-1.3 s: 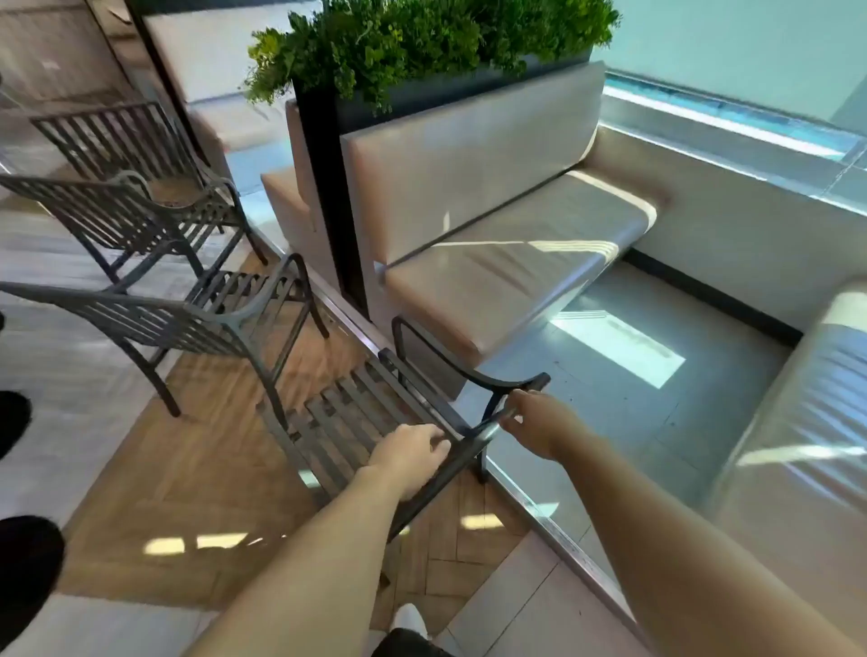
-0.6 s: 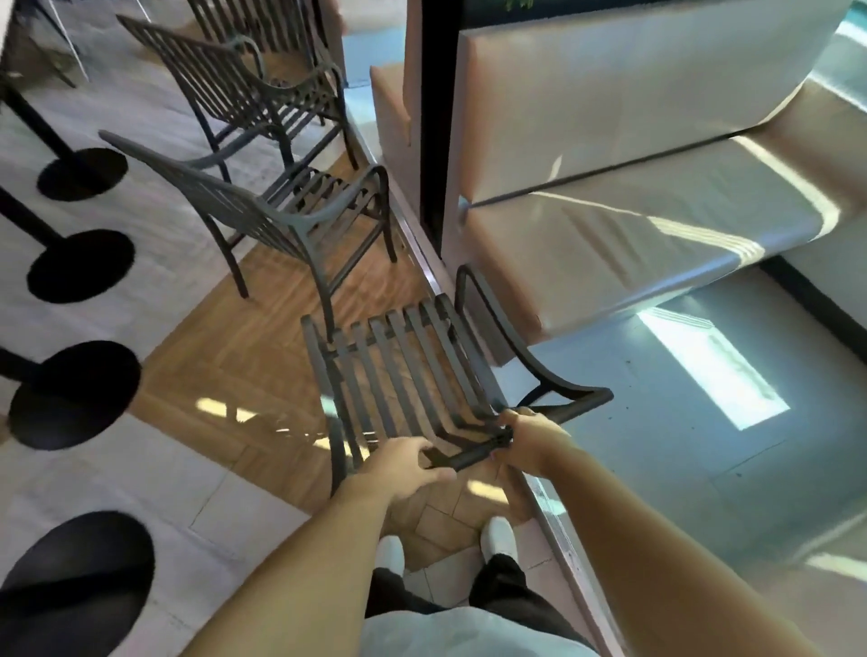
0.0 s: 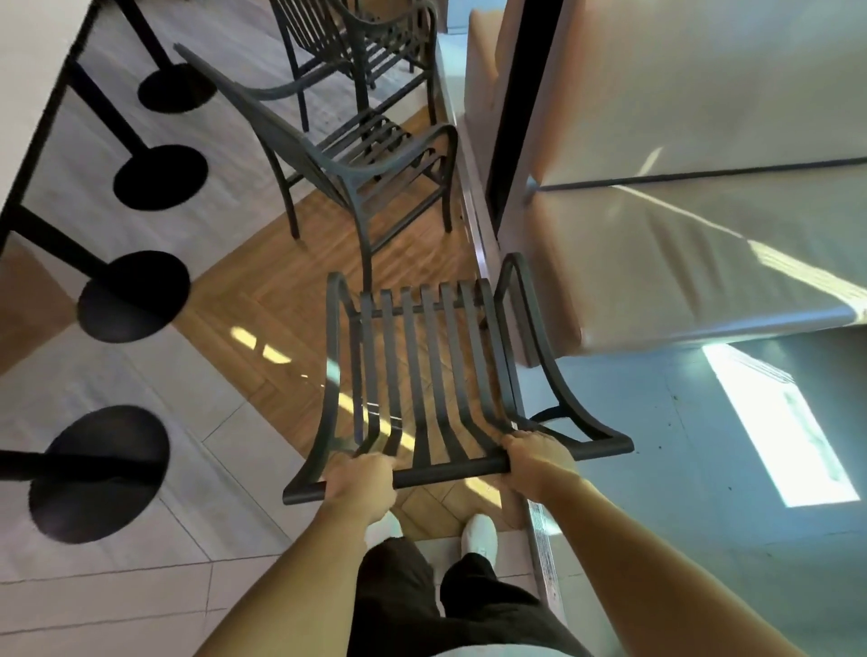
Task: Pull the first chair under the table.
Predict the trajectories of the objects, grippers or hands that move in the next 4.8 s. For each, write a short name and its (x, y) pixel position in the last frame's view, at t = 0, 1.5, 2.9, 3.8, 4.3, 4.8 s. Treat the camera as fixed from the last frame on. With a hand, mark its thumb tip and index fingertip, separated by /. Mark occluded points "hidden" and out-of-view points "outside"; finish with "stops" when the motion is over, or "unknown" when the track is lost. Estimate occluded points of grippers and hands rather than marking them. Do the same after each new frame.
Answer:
dark gray slatted armchair: (431, 393) (350, 342) (224, 321) (174, 337) (86, 378) (12, 408)
left hand: (391, 487)/(396, 465) (344, 450)/(343, 434) (275, 417)/(274, 401) (272, 394)/(257, 390) (201, 430)/(182, 420) (134, 470)/(115, 455)
right hand: (493, 465)/(493, 437) (438, 394)/(427, 390) (336, 330)/(312, 339) (281, 303)/(275, 328) (203, 329)/(196, 358) (148, 357)/(137, 383)

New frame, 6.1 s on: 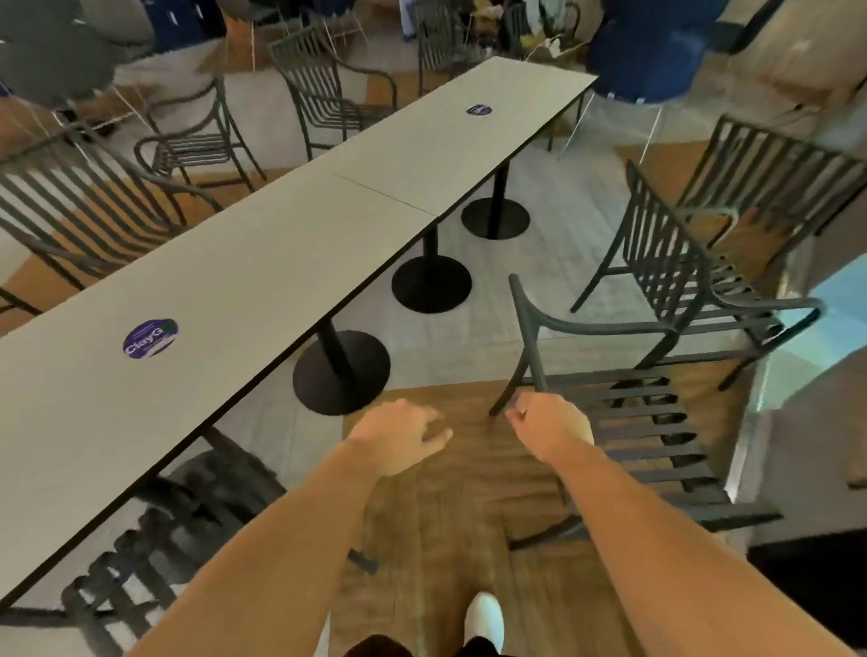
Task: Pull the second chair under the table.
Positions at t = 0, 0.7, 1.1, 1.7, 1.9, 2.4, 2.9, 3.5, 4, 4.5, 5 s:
dark gray slatted armchair: (610, 420) (610, 420) (601, 425) (597, 433) (592, 432) (579, 427) (562, 429) (539, 411) (530, 403) (515, 420) (494, 443)
left hand: (451, 427)/(443, 409) (572, 364)/(569, 351) (541, 354)/(559, 337) (535, 345)/(550, 352) (536, 344)/(549, 353) (518, 361)/(533, 363) (524, 425)/(529, 413) (521, 442)/(525, 427) (525, 430)/(539, 422) (582, 484)/(574, 466) (592, 509)/(573, 505)
right hand: (512, 407)/(520, 418) (590, 389)/(602, 397) (557, 369)/(580, 386) (541, 407)/(555, 401) (549, 412)/(557, 400) (551, 428)/(551, 406) (582, 477)/(566, 453) (619, 469)/(586, 446) (636, 449)/(597, 432) (670, 452)/(622, 450) (656, 440)/(612, 454)

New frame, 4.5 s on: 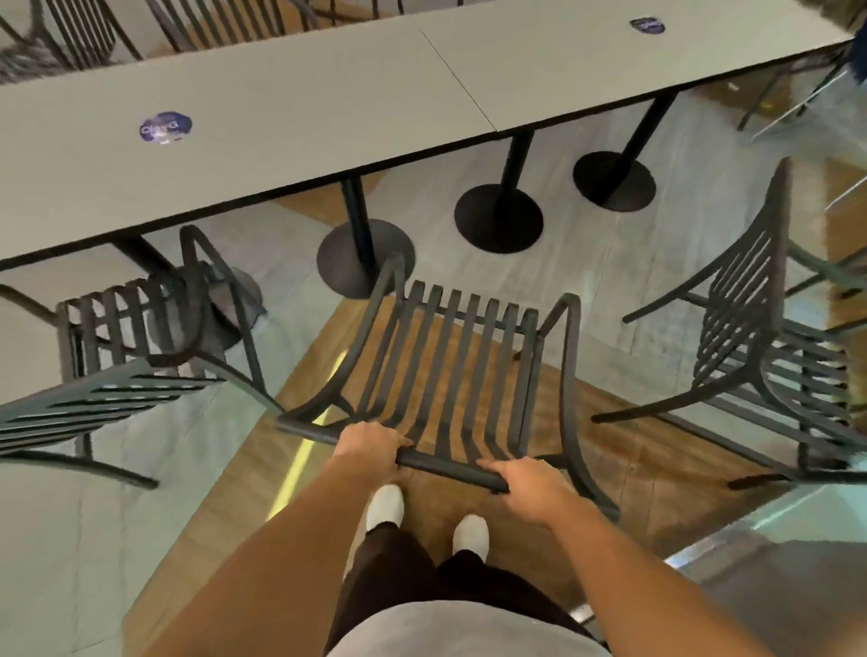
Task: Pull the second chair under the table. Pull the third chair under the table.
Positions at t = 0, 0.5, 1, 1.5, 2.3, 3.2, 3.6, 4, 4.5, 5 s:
dark gray slatted armchair: (450, 379) (415, 388) (410, 362) (395, 324) (389, 294) (388, 257) stops
dark gray slatted armchair: (765, 332) (765, 332) (765, 332) (765, 332) (765, 332) (765, 332) (765, 332) (765, 332) (807, 297) (798, 304)
left hand: (401, 458)/(414, 440) (390, 484)/(383, 471) (389, 443)/(397, 423) (389, 359)/(398, 349) (377, 304)/(389, 287) (490, 230)/(483, 232) (638, 232)/(625, 236) (736, 254)/(723, 255) (808, 234)/(797, 233) (779, 225)/(792, 231)
right hand: (513, 486)/(473, 455) (506, 466)/(457, 452) (502, 415)/(456, 408) (482, 317)/(442, 316) (469, 262)/(429, 266) (547, 210)/(553, 223) (724, 237)/(724, 252) (808, 268)/(807, 281) (808, 261)/(803, 279) (770, 263)/(775, 270)

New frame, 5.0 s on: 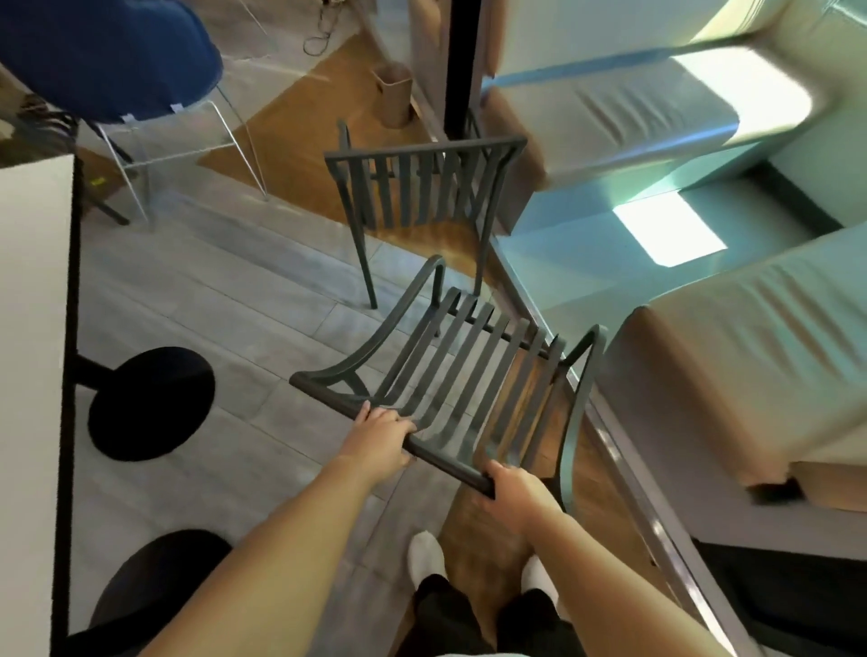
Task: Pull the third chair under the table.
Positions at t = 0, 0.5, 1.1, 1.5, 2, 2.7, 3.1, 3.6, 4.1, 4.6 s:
dark gray slatted armchair: (461, 379) (459, 390) (459, 397) (456, 393) (457, 418) (436, 446) (426, 464) (391, 527) (315, 571) (253, 604)
left hand: (415, 451)/(416, 422) (393, 437)/(394, 426) (410, 455)/(405, 447) (444, 478)/(437, 468) (505, 529)/(498, 523) (530, 542)/(523, 545) (550, 519)/(539, 533) (509, 542)/(501, 550) (416, 581)/(406, 584) (341, 613)/(336, 611)
right hand: (480, 495)/(482, 480) (484, 488)/(484, 483) (510, 493)/(505, 494) (556, 476)/(549, 478) (604, 476)/(596, 476) (579, 445)/(574, 445) (552, 407)/(544, 416) (466, 417)/(457, 429) (380, 449)/(371, 464) (310, 471)/(304, 480)

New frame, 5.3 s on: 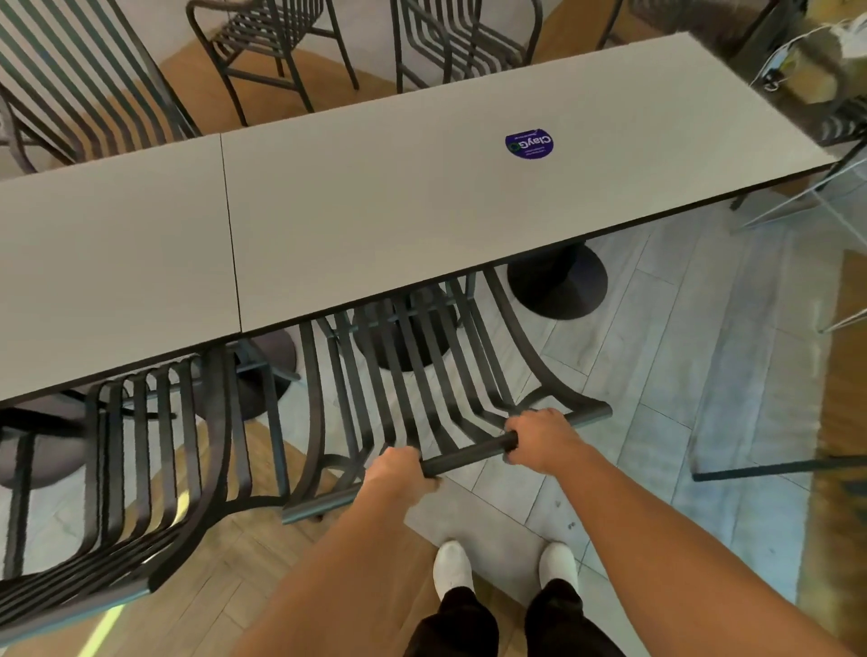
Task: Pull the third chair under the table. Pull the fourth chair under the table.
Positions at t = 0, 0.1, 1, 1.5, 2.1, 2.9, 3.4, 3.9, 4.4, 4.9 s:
dark gray slatted armchair: (423, 393) (419, 393) (428, 375) stops
dark gray slatted armchair: (833, 474) (833, 474) (833, 474) (833, 474) outside outside outside outside (846, 474) (758, 436)
left hand: (445, 481)/(423, 468) (460, 476)/(445, 445) outside/(834, 512) outside outside outside outside outside outside (832, 550)/(818, 538)
right hand: (506, 452)/(510, 434) (510, 453)/(514, 433) outside outside outside outside outside outside outside outside

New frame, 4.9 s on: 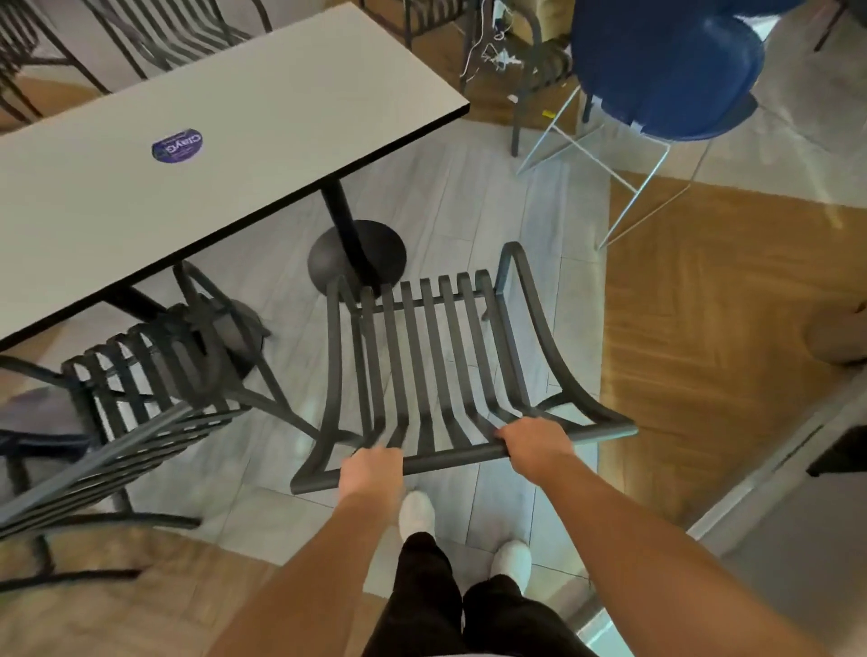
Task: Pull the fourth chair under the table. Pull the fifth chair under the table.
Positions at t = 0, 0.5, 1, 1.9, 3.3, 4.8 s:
dark gray slatted armchair: (440, 373) (379, 357) (360, 313) (345, 247) (374, 199) hidden
left hand: (379, 474)/(384, 465) (345, 455)/(347, 448) (339, 399)/(345, 391) (323, 322)/(330, 316) (450, 121)/(443, 140) outside
right hand: (517, 445)/(506, 441) (465, 397)/(451, 399) (445, 336)/(425, 338) (420, 267)/(406, 272) (486, 101)/(489, 109) outside

